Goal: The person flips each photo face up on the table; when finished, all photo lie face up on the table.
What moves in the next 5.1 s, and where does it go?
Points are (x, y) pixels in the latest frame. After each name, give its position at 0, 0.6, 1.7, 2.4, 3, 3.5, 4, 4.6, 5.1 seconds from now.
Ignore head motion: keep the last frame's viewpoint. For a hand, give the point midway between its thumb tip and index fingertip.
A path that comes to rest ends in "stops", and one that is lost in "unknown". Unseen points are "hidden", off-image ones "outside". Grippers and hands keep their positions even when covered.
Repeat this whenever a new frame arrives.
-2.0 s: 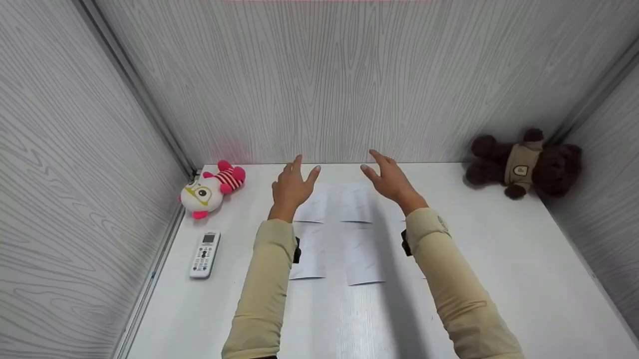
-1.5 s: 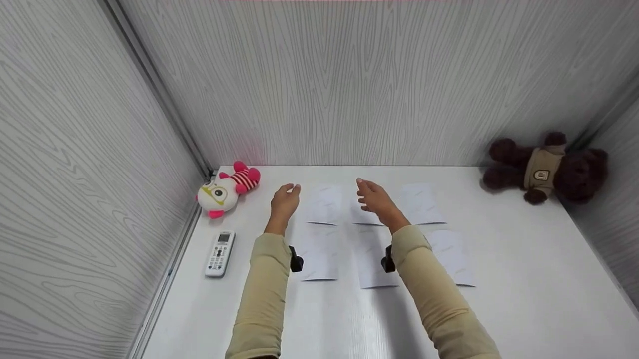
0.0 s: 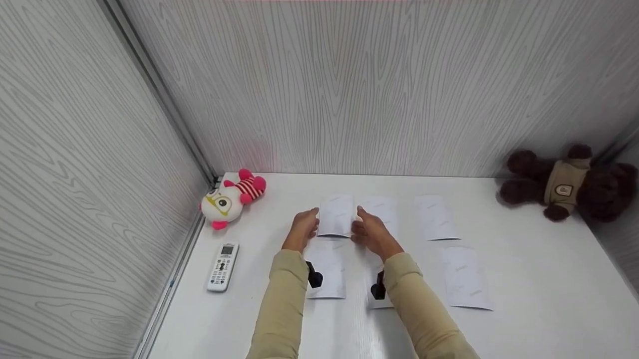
family photo with white back: (335, 215) (337, 214) (340, 194) (340, 199) (341, 211) (343, 207) (340, 214) (344, 220) (343, 211)
left hand: (312, 206) (316, 207) (318, 192) (316, 183) (316, 185) (325, 199) (326, 205) (328, 206) (322, 207)
right hand: (354, 207) (353, 207) (356, 192) (353, 185) (354, 189) (358, 189) (357, 191) (364, 191) (369, 190)

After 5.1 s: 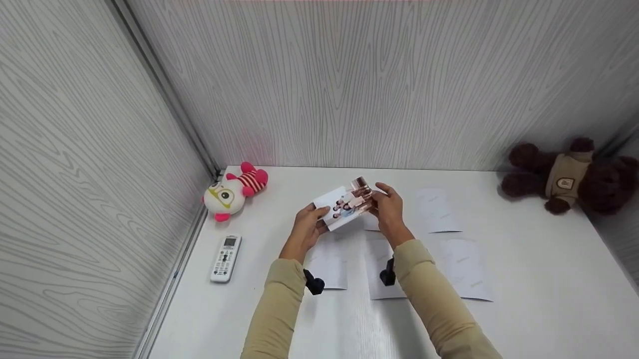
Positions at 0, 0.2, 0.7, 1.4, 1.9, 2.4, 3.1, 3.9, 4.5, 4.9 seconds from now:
family photo with white back: (344, 203) (343, 205) (343, 207) (347, 197) (341, 197) (338, 207) (345, 197) (337, 205) (334, 209) (332, 207)
left hand: (324, 200) (322, 199) (317, 196) (320, 190) (322, 190) (322, 189) (324, 202) (316, 207) stops
right hand: (370, 183) (370, 184) (361, 187) (363, 187) (361, 187) (346, 200) (354, 193) (349, 206) stops

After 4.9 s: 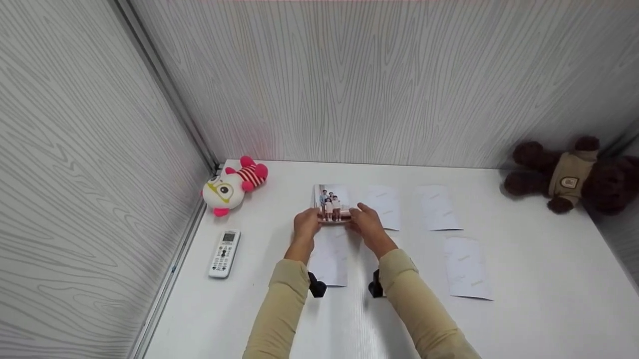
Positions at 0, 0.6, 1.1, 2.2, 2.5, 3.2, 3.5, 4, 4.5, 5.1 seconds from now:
family photo with white back: (384, 205) (384, 205) (384, 205) (384, 205) (384, 205) (442, 192) (445, 187) (455, 190) stops
left hand: (314, 205) (311, 200) (306, 196) (354, 194) (359, 198) (366, 199) (368, 195) (371, 195) (369, 193) (370, 188)
right hand: (349, 203) (348, 201) (353, 199) (402, 198) (404, 201) (400, 201) (401, 200) (406, 197) (407, 193) (408, 190)

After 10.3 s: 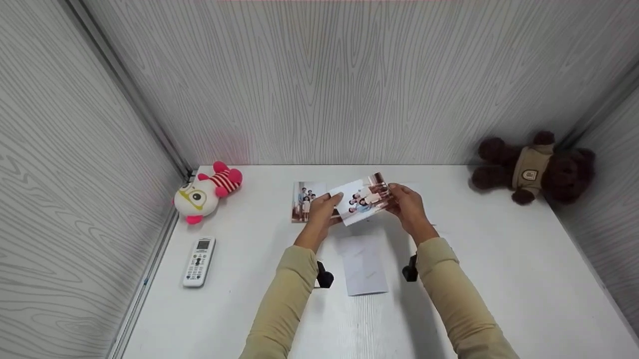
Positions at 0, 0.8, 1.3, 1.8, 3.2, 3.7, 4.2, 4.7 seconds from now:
left hand: (339, 190) (342, 188) (346, 193) (341, 191) (341, 206) (338, 207) (335, 204) (337, 200)
right hand: (385, 181) (383, 186) (378, 191) (376, 194) (374, 205) (371, 207) (369, 205) (374, 201)

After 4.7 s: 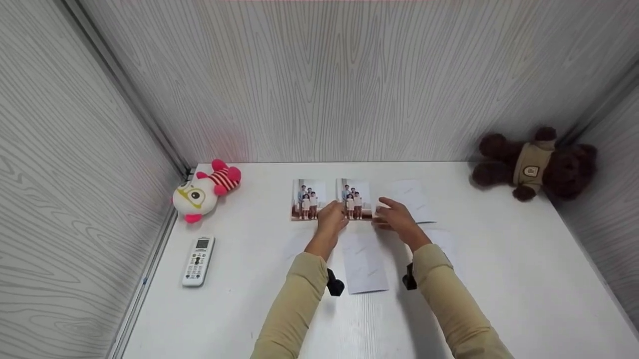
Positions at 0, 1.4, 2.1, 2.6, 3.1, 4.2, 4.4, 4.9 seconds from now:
photo with white back: (410, 199) (410, 199) (410, 199) (416, 199) (418, 200) (412, 184) (412, 183) (405, 181)
left hand: (337, 198) (382, 195) (393, 198) (399, 202) (399, 203) (387, 184) (379, 180) (382, 179)
right hand: (374, 198) (434, 194) (431, 195) (431, 205) (434, 207) (423, 184) (422, 183) (415, 180)

